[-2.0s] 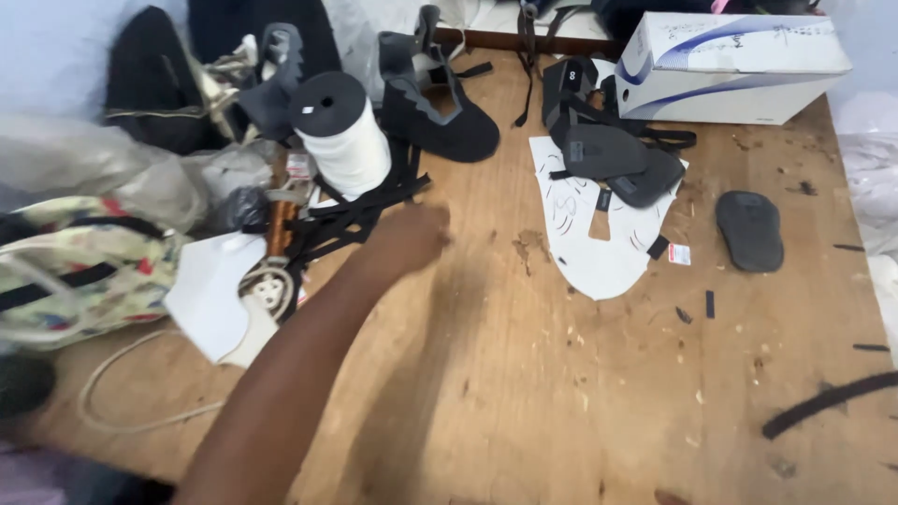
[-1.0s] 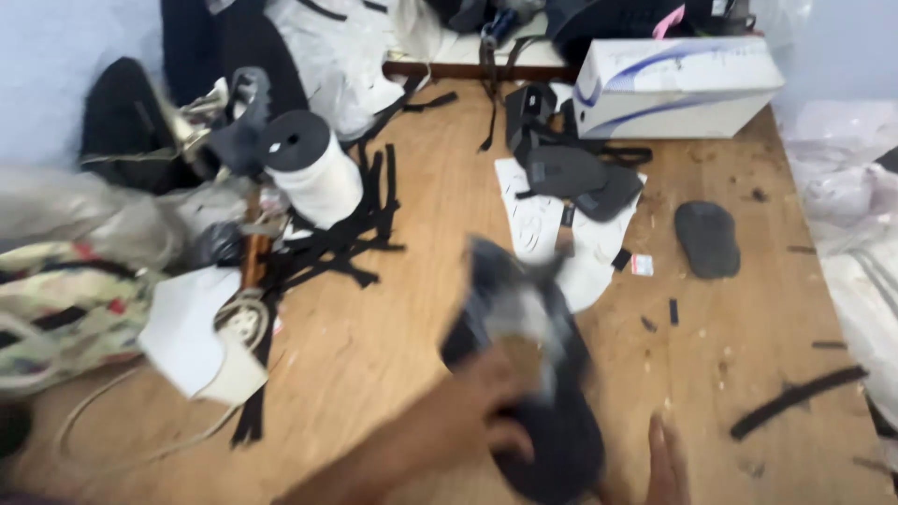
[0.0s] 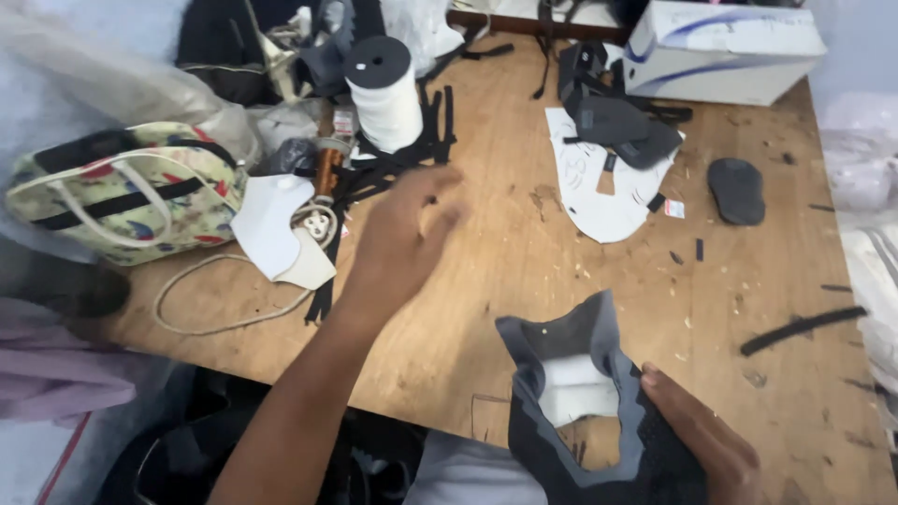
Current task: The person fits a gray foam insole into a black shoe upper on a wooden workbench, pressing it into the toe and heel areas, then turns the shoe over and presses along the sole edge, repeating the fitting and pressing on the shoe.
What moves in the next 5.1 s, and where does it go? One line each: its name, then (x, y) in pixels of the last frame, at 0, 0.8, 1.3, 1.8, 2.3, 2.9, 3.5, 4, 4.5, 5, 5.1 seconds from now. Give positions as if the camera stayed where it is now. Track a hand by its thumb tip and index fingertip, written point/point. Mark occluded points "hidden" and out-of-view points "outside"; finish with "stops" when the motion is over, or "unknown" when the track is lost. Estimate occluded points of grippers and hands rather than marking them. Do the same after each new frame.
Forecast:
black shoe upper with gray trim: (589, 414) (564, 400) (525, 293) (523, 269) (547, 274) (550, 279) (541, 283) (560, 260) (548, 291) (554, 300) (556, 296)
left hand: (473, 237)/(474, 211) (518, 287)/(507, 282) (527, 373)/(526, 356) (521, 328)/(516, 292) (521, 330)/(522, 305) (524, 328)/(532, 306) (551, 328)/(551, 293) (549, 326)/(541, 295) (548, 307)/(555, 280) (546, 344)/(558, 307) (551, 343)/(558, 303)
right hand: (669, 416)/(646, 371) (642, 413)/(619, 366) (587, 315)/(589, 313) (533, 301)/(531, 286) (561, 291)/(556, 288) (553, 314)/(554, 300) (541, 319)/(545, 320) (547, 269)/(550, 258) (547, 313)/(542, 283) (549, 328)/(542, 292) (552, 329)/(543, 297)

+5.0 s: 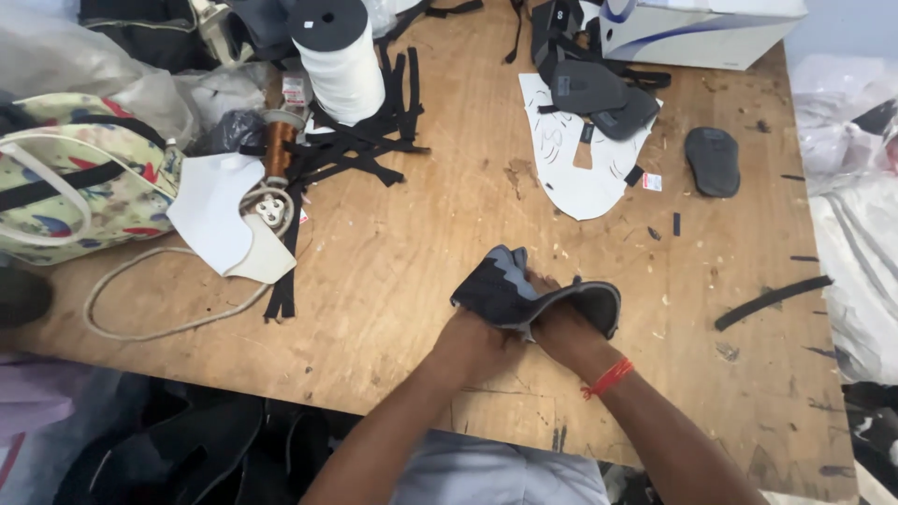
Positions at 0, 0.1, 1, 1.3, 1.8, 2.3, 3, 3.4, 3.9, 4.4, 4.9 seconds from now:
black shoe upper with gray trim: (533, 296) (535, 293) (511, 256) (511, 300) (514, 286) (525, 278) (534, 303) (538, 296) (476, 273) (464, 283) (468, 295)
left hand: (526, 339)/(536, 298) (530, 337)/(535, 295) (487, 311)/(497, 283) (487, 360)/(497, 345) (494, 323)/(505, 294) (513, 299)/(512, 286) (531, 356)/(535, 307) (512, 359)/(525, 333) (478, 300)/(483, 290) (464, 299)/(469, 292) (487, 306)/(493, 290)
right hand: (526, 316)/(517, 279) (529, 317)/(518, 284) (533, 328)/(524, 286) (523, 331)/(509, 300) (531, 330)/(514, 288) (541, 322)/(529, 294) (559, 341)/(545, 324) (562, 322)/(549, 310) (498, 333)/(499, 313) (501, 304)/(518, 311) (518, 324)/(506, 313)

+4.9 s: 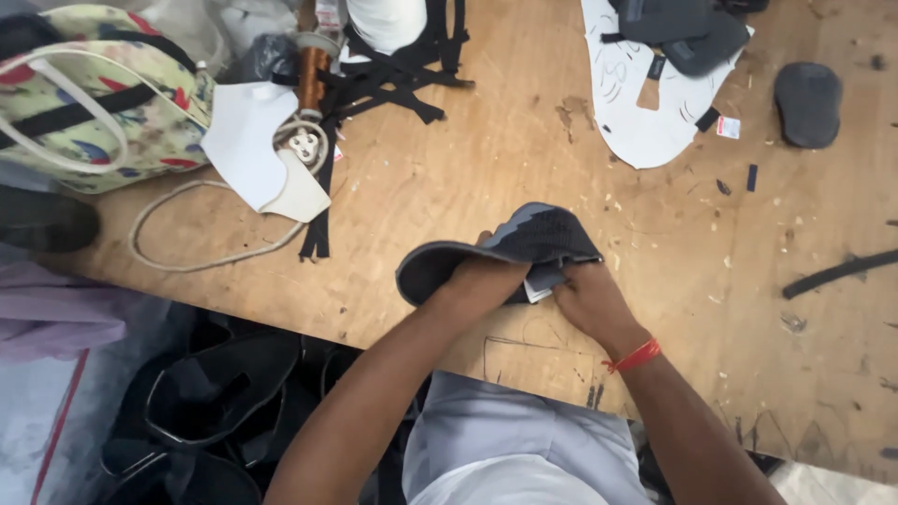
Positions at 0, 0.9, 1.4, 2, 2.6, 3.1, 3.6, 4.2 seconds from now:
black shoe upper with gray trim: (505, 250) (520, 249) (521, 263) (529, 269) (519, 280) (551, 279) (579, 267) (582, 260)
left hand: (526, 263)/(533, 245) (538, 247)/(539, 243) (513, 281)/(520, 241) (517, 296)/(523, 254) (547, 336)/(557, 296) (545, 312)/(551, 271) (535, 288)/(532, 266) (536, 269)/(523, 263)
right hand: (557, 284)/(545, 271) (561, 291)/(563, 287) (532, 336)/(543, 282) (558, 303)/(551, 289) (576, 288)/(573, 247) (544, 392)/(524, 375) (570, 278)/(561, 255) (557, 271)/(564, 246)

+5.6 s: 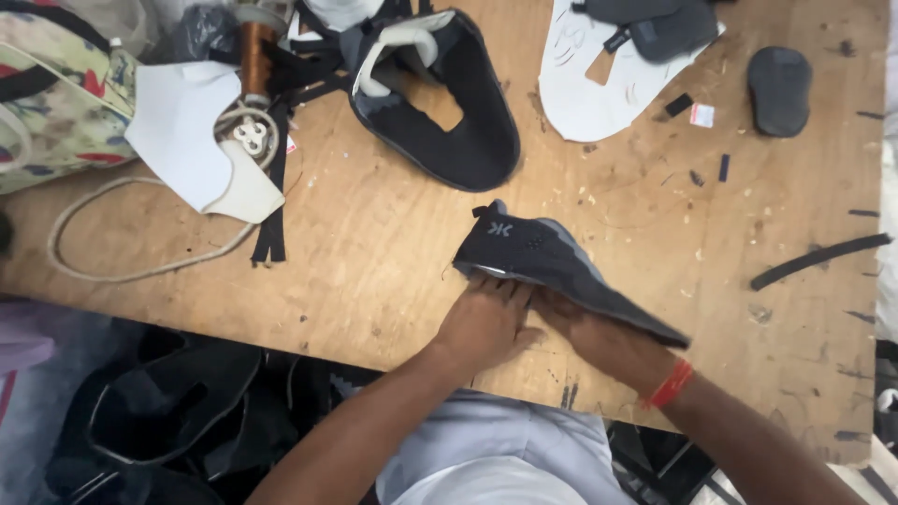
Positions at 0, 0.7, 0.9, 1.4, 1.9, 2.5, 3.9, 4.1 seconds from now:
black shoe upper with gray trim: (550, 267) (557, 260) (542, 264) (607, 274) (629, 282) (670, 351) (552, 331) (558, 352)
left hand: (544, 336)/(530, 274) (559, 371)/(555, 317) (559, 336)/(561, 304) (519, 356)/(508, 314) (623, 440)/(597, 372) (653, 441)/(612, 420) (539, 504)/(545, 480) outside/(569, 499)
right hand: (553, 313)/(537, 291) (494, 307)/(500, 285) (454, 312)/(472, 271) (616, 333)/(616, 268) (627, 369)/(634, 307) (709, 378)/(640, 323) (737, 296)/(625, 289) (741, 296)/(630, 285)

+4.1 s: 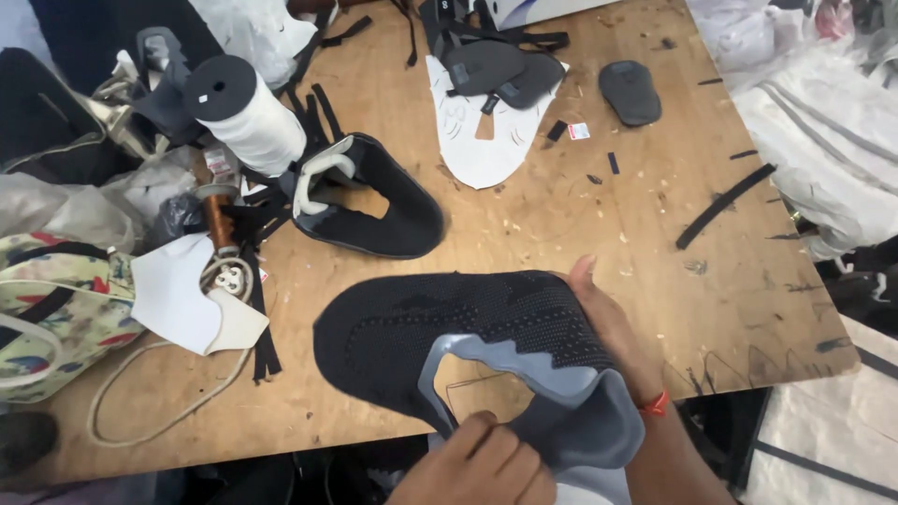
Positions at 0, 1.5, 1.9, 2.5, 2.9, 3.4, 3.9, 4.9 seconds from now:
black shoe upper with gray trim: (477, 351) (356, 422) hidden hidden hidden hidden hidden hidden
black shoe upper with gray trim: (365, 199) (365, 199) (365, 199) (339, 172) (486, 356) (519, 382) (543, 376) (452, 285)
left hand: (529, 483)/(523, 470) (397, 497)/(374, 485) (343, 354)/(325, 310) (380, 168)/(385, 155) (464, 438)/(469, 410) (416, 308)/(423, 279) (456, 322)/(464, 264) (486, 376)/(484, 363)
right hand: (587, 257)/(522, 281) (637, 294)/(612, 271) unknown

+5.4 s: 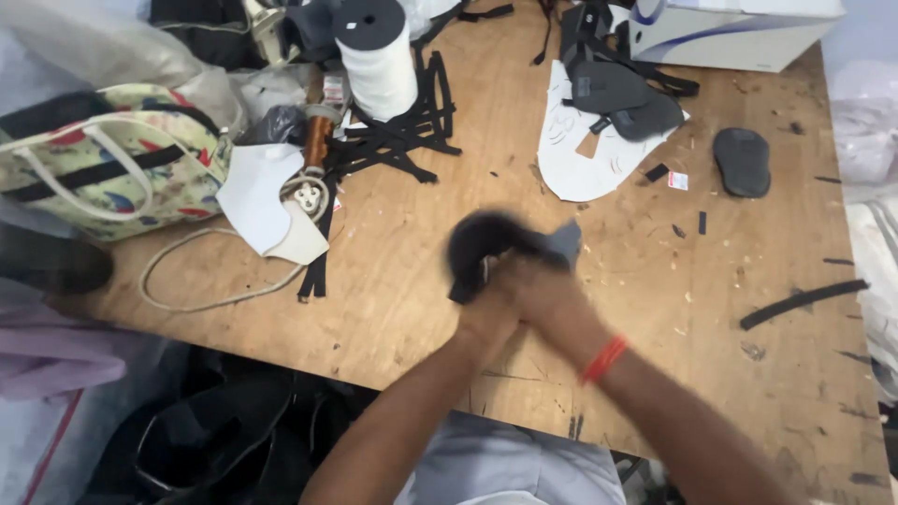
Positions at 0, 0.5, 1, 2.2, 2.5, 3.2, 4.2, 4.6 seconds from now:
black shoe upper with gray trim: (508, 252) (548, 258) (550, 272) (553, 249) (558, 275) (551, 283) (538, 277) (530, 262)
left hand: (512, 305)/(520, 277) (528, 286)/(529, 277) (531, 317)/(537, 287) (547, 311)/(537, 292) (556, 295)/(562, 265) (548, 333)/(548, 276) (496, 319)/(502, 312) (520, 314)/(520, 266)
right hand: (523, 299)/(502, 282) (570, 294)/(559, 261) (561, 292)/(566, 291) (542, 278)/(543, 274) (544, 293)/(535, 266) (544, 301)/(535, 273) (542, 308)/(542, 273) (551, 310)/(532, 277)

